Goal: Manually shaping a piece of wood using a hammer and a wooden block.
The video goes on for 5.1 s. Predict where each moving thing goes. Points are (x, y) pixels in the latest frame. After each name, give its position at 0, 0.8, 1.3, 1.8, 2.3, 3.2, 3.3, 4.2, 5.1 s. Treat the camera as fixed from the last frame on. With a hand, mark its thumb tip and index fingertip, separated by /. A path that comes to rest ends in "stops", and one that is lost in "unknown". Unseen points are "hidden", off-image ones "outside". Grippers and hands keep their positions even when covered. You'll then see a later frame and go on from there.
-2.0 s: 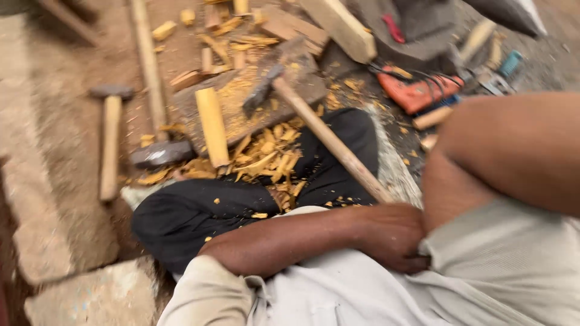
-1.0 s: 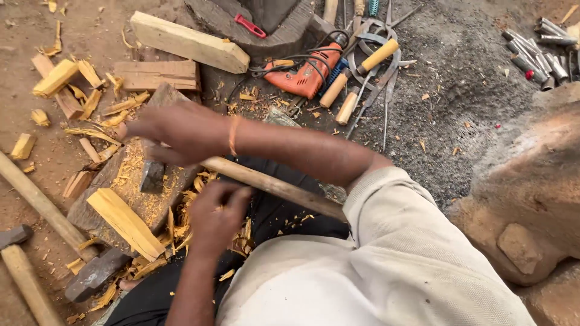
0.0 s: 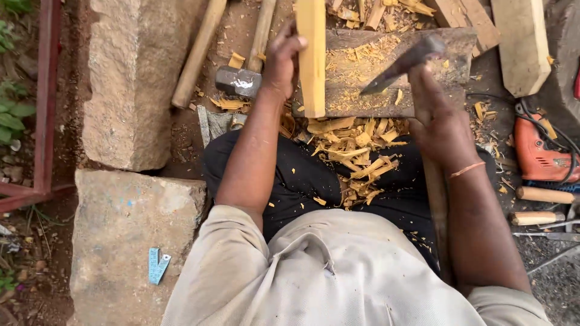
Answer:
yellow wood piece: (312, 54) (302, 56) (302, 63) (305, 66) (324, 67) (305, 58) (304, 60) (327, 70) (328, 72)
adze hammer with wooden handle: (426, 107) (404, 120) (404, 121) (395, 120) (435, 108) (383, 133) (384, 136) (393, 111) (493, 95)
left hand: (305, 44)/(303, 15) (312, 44)/(295, 23) (290, 37)/(303, 21) (294, 35)/(305, 13) (319, 22)/(341, 23) (276, 9)/(302, 8) (265, 8)/(296, 7) (326, 29)/(345, 37) (329, 33)/(345, 38)
right hand: (409, 123)/(422, 67) (430, 120)/(494, 84) (386, 141)/(416, 89) (385, 138)/(398, 84) (401, 140)/(439, 75) (374, 151)/(381, 104) (374, 152)/(383, 104) (391, 139)/(409, 76) (445, 134)/(474, 67)

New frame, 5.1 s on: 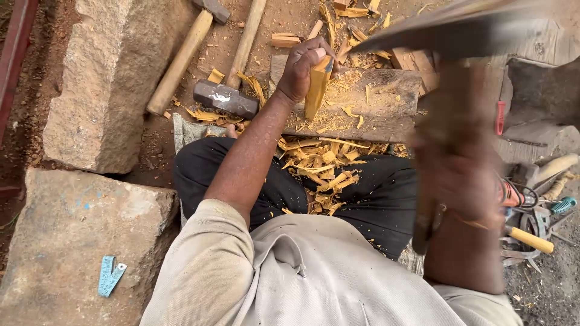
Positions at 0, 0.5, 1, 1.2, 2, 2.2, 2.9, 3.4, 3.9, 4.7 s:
yellow wood piece: (317, 87) (317, 82) (317, 81) (316, 80) (316, 79) (314, 76) (315, 78) (313, 78) stops
adze hammer with wooden handle: (453, 109) (482, 104) (509, 151) (366, 119) (394, 109) (509, 128) (382, 111) (383, 111) (356, 146) (438, 96)
left hand: (320, 54)/(333, 62) (316, 47)/(331, 52) (317, 41)/(330, 46) (318, 40)/(329, 51) (317, 42)/(329, 45) (315, 39)/(328, 41) (312, 36)/(325, 37) (314, 33)/(328, 39) (301, 28)/(317, 38) (309, 39)/(323, 47)
right hand: (417, 141)/(440, 86) (448, 125)/(484, 63) (368, 134)/(386, 79) (358, 137)/(372, 84) (387, 135)/(398, 80) (428, 134)/(477, 77) (360, 141)/(363, 95) (357, 135)/(360, 91) (350, 162)/(352, 116) (400, 132)/(424, 70)

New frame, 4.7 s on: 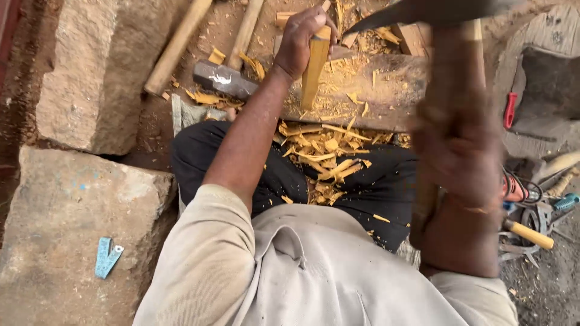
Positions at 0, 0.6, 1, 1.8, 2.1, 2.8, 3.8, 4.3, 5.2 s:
yellow wood piece: (314, 68) (318, 81) (317, 77) (307, 83) (315, 82) (318, 81) (313, 78) stops
adze hammer with wooden handle: (446, 86) (520, 160) (384, 105) (374, 145) (375, 137) (501, 106) (385, 107) (379, 108) (400, 108)
left hand: (316, 27)/(330, 36) (327, 37)/(336, 49) (328, 37)/(338, 48) (298, 34)/(318, 42) (319, 28)/(333, 48) (324, 40)/(337, 51) (313, 34)/(332, 43) stops
right hand: (405, 123)/(433, 59) (527, 123)/(537, 99) (381, 134)/(396, 75) (365, 160)/(371, 115) (369, 154)/(373, 105) (422, 135)/(473, 79) (394, 120)/(414, 69) (376, 133)/(393, 78) (387, 133)/(404, 87)

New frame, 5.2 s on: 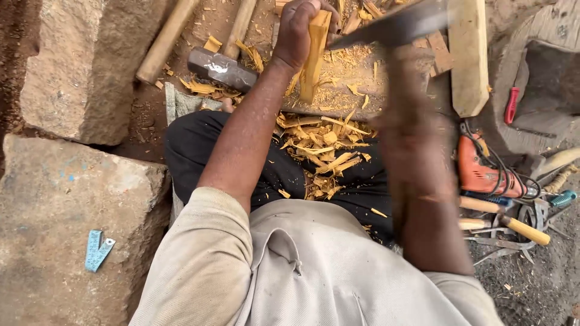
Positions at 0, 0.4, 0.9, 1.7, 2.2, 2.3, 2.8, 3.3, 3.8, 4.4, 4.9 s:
yellow wood piece: (314, 56) (313, 56) (313, 53) (310, 62) (306, 56) (307, 54) (304, 43) (306, 57) (297, 48) (284, 58) (304, 4)
adze hammer with wooden handle: (406, 95) (475, 89) (460, 97) (424, 90) (383, 98) (435, 90) (409, 83) (408, 95) (369, 104) (385, 121) (391, 116)
left hand: (313, 7)/(333, 17) outside/(330, 12) outside/(331, 11) (310, 9)/(319, 21) (303, 4)/(310, 16) (305, 5)/(310, 18) (292, 1)/(300, 18) (297, 1)/(300, 21) outside/(295, 4) (235, 11)/(247, 21) (257, 5)/(261, 12)
right hand: (391, 121)/(411, 72) (389, 124)/(419, 70) (417, 128)/(487, 77) (407, 122)/(439, 64) (374, 125)/(388, 67) (401, 118)/(446, 51) (388, 122)/(411, 66) (380, 120)/(401, 57) (362, 133)/(375, 80) (372, 131)/(389, 82) (374, 126)/(395, 83)

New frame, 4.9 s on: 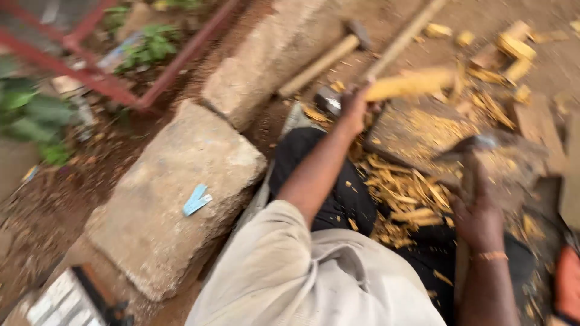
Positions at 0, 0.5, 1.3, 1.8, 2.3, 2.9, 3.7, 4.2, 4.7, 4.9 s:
yellow wood piece: (410, 85) (423, 70) (418, 106) (417, 106) (416, 106) (416, 106) (409, 105) (422, 129) (424, 115) (420, 106)
adze hammer with wooden handle: (471, 192) (468, 189) (463, 185) (466, 168) (457, 159) (486, 141) (438, 166) (454, 173) (466, 179) (458, 175)
left hand: (372, 79)/(372, 84) (422, 108)/(428, 78) (429, 97)/(428, 87) (425, 85)/(434, 93) (424, 79)/(425, 93) (425, 82)/(425, 96) (414, 70)/(419, 86) (431, 86)/(434, 91) (439, 81)/(452, 82) (432, 73)/(446, 81)
right hand: (452, 196)/(482, 163) (451, 198)/(481, 161) (444, 196)/(476, 159) (452, 190)/(472, 147) (441, 177)/(452, 135) (457, 159)/(489, 113) (430, 178)/(439, 138) unknown

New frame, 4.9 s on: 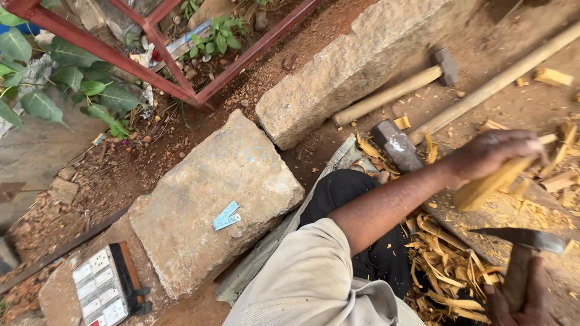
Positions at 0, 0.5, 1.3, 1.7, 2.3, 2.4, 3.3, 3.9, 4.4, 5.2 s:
yellow wood piece: (497, 179) (490, 185) (480, 193) (483, 189) (484, 192) (483, 196) (479, 193) (476, 194) (486, 197) (479, 196)
adze hammer with wooden handle: (518, 276) (523, 267) outside outside outside outside outside outside (499, 286) outside
left hand: (528, 146)/(544, 160) (521, 142)/(514, 157) (525, 169)/(513, 176) (526, 170)/(514, 176) (533, 172)/(519, 178) (535, 173)/(520, 179) (528, 173)/(516, 176) (527, 174)/(516, 178) (525, 168)/(517, 174) (528, 173)/(518, 178)
right hand: (500, 289)/(543, 263) (509, 280)/(549, 238) outside outside outside outside outside outside (487, 290)/(504, 244) outside

